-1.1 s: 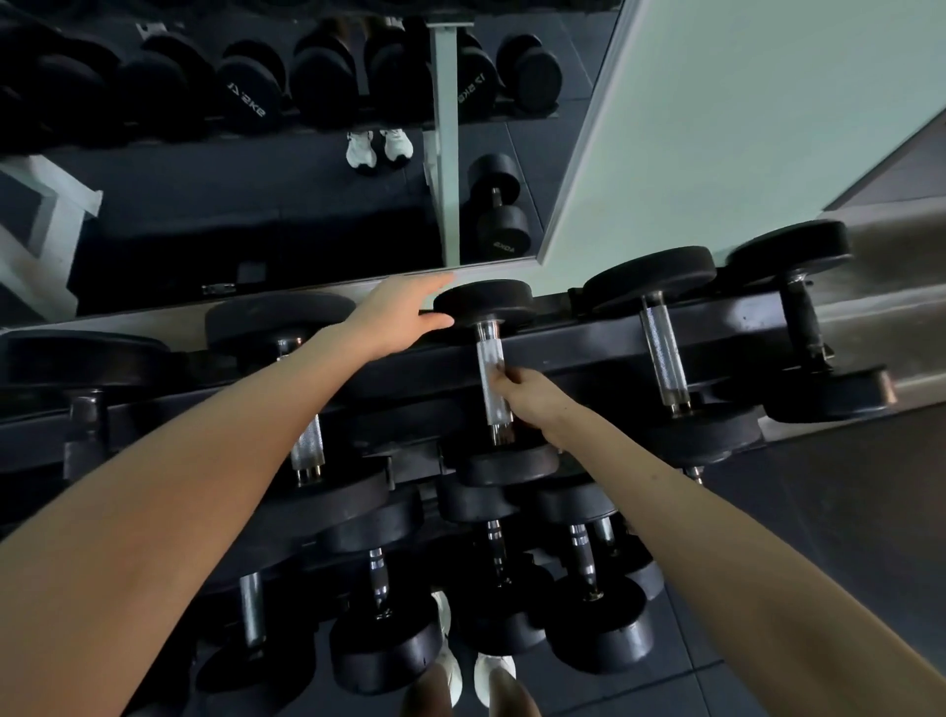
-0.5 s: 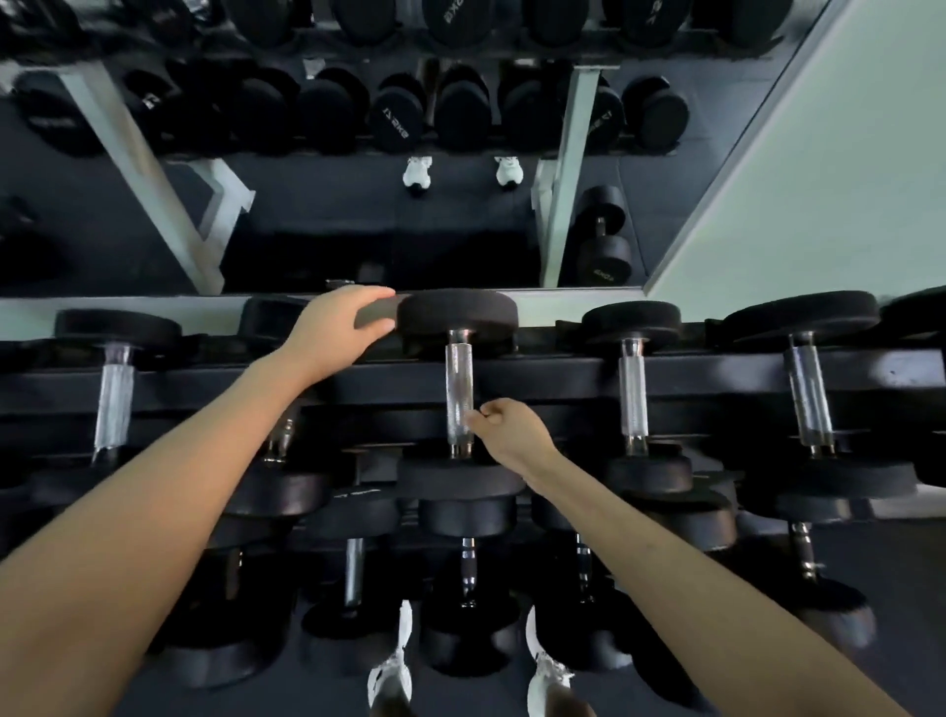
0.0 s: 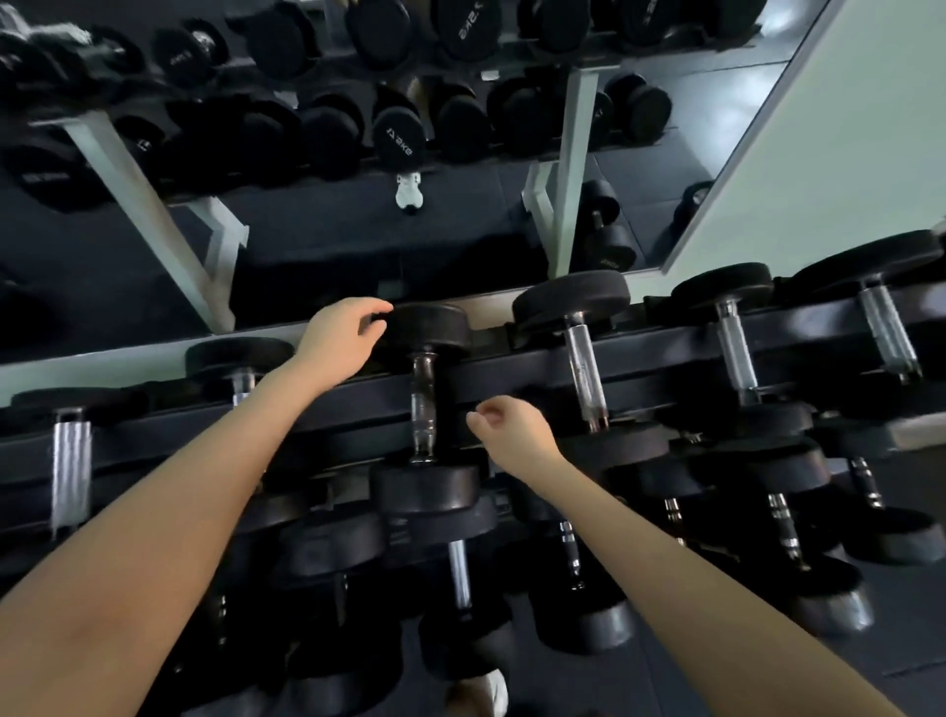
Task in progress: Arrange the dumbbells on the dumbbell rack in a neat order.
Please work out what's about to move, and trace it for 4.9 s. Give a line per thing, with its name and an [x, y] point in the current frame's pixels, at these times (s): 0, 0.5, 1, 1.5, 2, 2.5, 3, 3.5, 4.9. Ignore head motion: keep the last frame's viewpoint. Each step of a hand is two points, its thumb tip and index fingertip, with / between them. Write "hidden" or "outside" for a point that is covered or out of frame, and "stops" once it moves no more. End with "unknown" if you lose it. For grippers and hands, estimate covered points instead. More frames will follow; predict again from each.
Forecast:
small black dumbbell with straight chrome handle: [71, 473] [71, 473] [71, 473] [71, 473] [71, 473] [71, 473] [71, 473] [69, 475] [52, 475]
left hand: [382, 325]/[391, 308] [382, 339]/[389, 293] [387, 353]/[406, 298] [375, 361]/[384, 303] [352, 354]/[350, 296] [147, 459]/[157, 466] outside [63, 451]/[64, 458] outside
right hand: [469, 410]/[478, 405] [405, 424]/[424, 437] [402, 417]/[412, 408] [398, 422]/[409, 412] [396, 422]/[418, 412] [254, 435]/[275, 430] [62, 480]/[107, 471] [53, 491]/[90, 492] outside

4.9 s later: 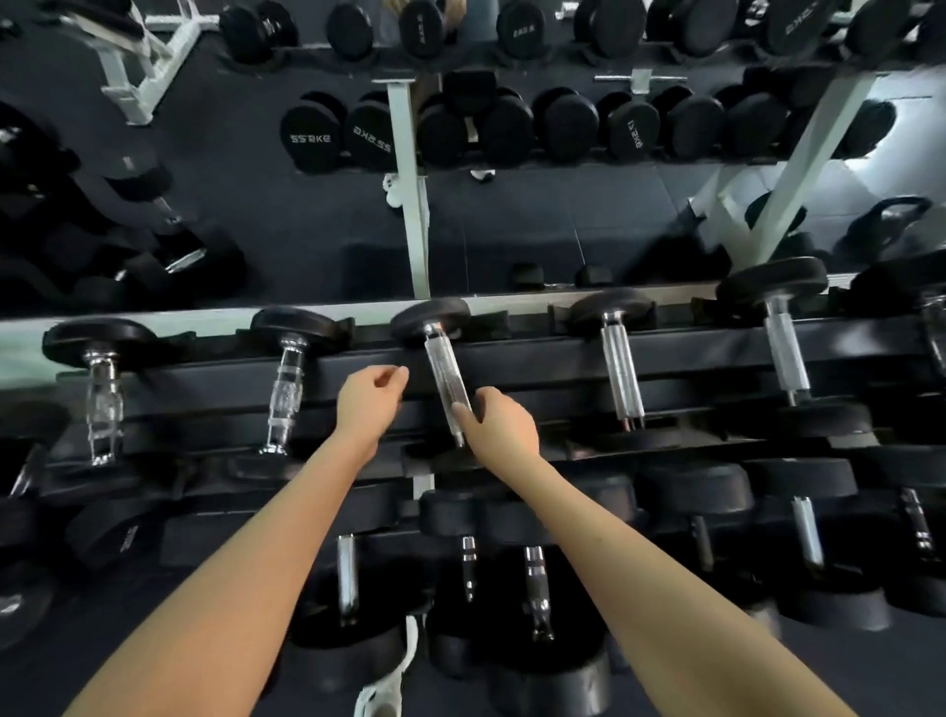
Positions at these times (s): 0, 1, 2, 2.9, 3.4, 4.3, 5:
small black dumbbell with contoured chrome handle: [285, 396] [285, 396] [283, 396] [287, 398] [253, 402] [235, 397] [235, 397]
left hand: [404, 368]/[405, 372] [450, 353]/[443, 338] [290, 369]/[291, 372] [294, 370]/[294, 371] [176, 400]/[183, 422] [96, 389]/[119, 381] [101, 386]/[125, 379]
right hand: [456, 401]/[476, 408] [447, 385]/[480, 381] [265, 430]/[281, 426] [264, 433]/[276, 427] [216, 426]/[238, 412] [78, 432]/[110, 426] [87, 431]/[120, 426]

